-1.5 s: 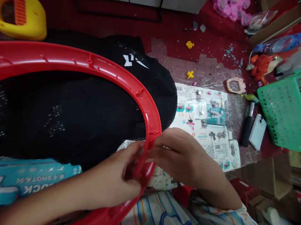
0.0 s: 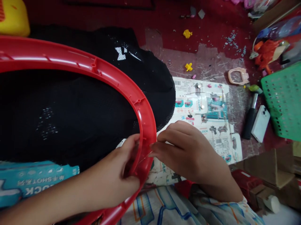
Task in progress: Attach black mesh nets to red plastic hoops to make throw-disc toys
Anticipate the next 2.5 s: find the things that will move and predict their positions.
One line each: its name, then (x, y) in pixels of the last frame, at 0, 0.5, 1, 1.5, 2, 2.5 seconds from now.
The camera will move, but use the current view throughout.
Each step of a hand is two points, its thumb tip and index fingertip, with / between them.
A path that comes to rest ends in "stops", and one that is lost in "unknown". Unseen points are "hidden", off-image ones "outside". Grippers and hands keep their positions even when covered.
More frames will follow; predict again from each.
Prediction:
red plastic hoop: (114, 76) (114, 75) (111, 77) (110, 82) (107, 80) (108, 78)
left hand: (138, 175)/(148, 138) (145, 164)/(147, 149) (139, 178)/(149, 148) (138, 168)/(144, 139) (133, 176)/(145, 155) (146, 157)/(148, 137)
right hand: (152, 147)/(159, 152) (149, 144)/(157, 147) (146, 147)/(152, 149) (148, 146)/(151, 148) (143, 148)/(144, 152) (147, 149)/(146, 155)

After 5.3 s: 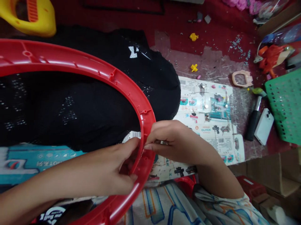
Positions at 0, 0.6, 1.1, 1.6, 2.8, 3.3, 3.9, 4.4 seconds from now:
red plastic hoop: (113, 76) (111, 75) (94, 69) (92, 68) (82, 68) (76, 65) (76, 67) (74, 66)
right hand: (148, 144)/(147, 149) (147, 143)/(147, 148) (145, 140)/(144, 148) (142, 135)/(143, 143) (147, 138)/(151, 141) (143, 142)/(144, 147) (138, 135)/(136, 140) (134, 139)/(137, 140)

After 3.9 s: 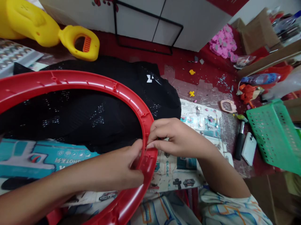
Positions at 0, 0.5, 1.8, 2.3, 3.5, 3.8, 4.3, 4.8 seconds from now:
red plastic hoop: (114, 88) (113, 88) (111, 87) (112, 89) (111, 89) (110, 91) (108, 89) (104, 89)
left hand: (142, 175)/(150, 153) (143, 176)/(151, 160) (142, 176)/(153, 164) (150, 156)/(151, 146) (153, 148)/(152, 135) (146, 164)/(150, 145) (154, 150)/(152, 140) (142, 165)/(149, 148)
right hand: (150, 142)/(149, 147) (148, 145)/(149, 147) (147, 144)/(148, 150) (147, 144)/(147, 145) (147, 141)/(148, 146) (151, 140)/(149, 142) (146, 134)/(148, 139) (146, 129)/(144, 134)

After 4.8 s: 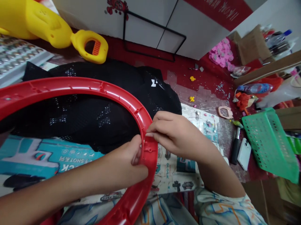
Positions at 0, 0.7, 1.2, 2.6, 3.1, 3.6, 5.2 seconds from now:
red plastic hoop: (113, 92) (113, 92) (111, 93) (133, 108) (134, 109) (135, 110) (133, 112)
left hand: (145, 166)/(151, 150) (144, 169)/(149, 149) (150, 145)/(146, 136) (155, 162)/(154, 149) (146, 168)/(150, 152) (143, 175)/(149, 155) (144, 175)/(148, 156)
right hand: (151, 132)/(148, 136) (144, 139)/(151, 140) (147, 140)/(149, 143) (150, 152)/(150, 155) (157, 153)/(159, 158) (151, 153)/(151, 156) (154, 150)/(149, 154)

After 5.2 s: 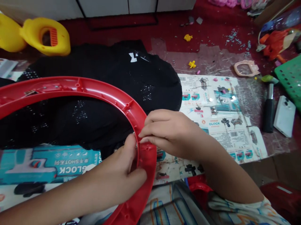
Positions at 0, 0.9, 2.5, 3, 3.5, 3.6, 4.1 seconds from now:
red plastic hoop: (108, 94) (116, 99) (107, 94) (106, 96) (106, 94) stops
left hand: (143, 164)/(148, 142) (146, 149)/(143, 131) (144, 159)/(147, 139) (146, 170)/(152, 145) (151, 167)/(157, 138) (152, 170)/(158, 141) (143, 182)/(162, 142)
right hand: (146, 133)/(142, 139) (146, 135)/(149, 136) (148, 131)/(148, 134) (143, 139)/(141, 145) (144, 137)/(145, 142) (145, 137)/(146, 143) (139, 148)/(144, 144)

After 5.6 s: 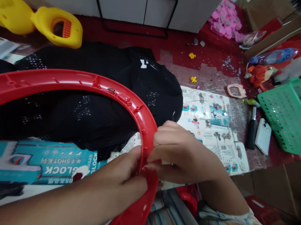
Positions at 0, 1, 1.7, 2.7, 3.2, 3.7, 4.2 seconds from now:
red plastic hoop: (112, 90) (121, 92) (119, 92) (115, 95) (117, 96) (117, 97) (116, 98)
left hand: (148, 174)/(161, 156) (149, 167)/(156, 165) (144, 166)/(152, 165) (147, 163)/(149, 145) (155, 150)/(149, 136) (143, 169)/(151, 145) (155, 147)/(149, 130)
right hand: (147, 166)/(154, 166) (153, 159)/(156, 166) (154, 136)/(161, 150) (143, 140)/(147, 140) (144, 138)/(151, 145) (147, 137)/(147, 140) (145, 139)/(145, 144)

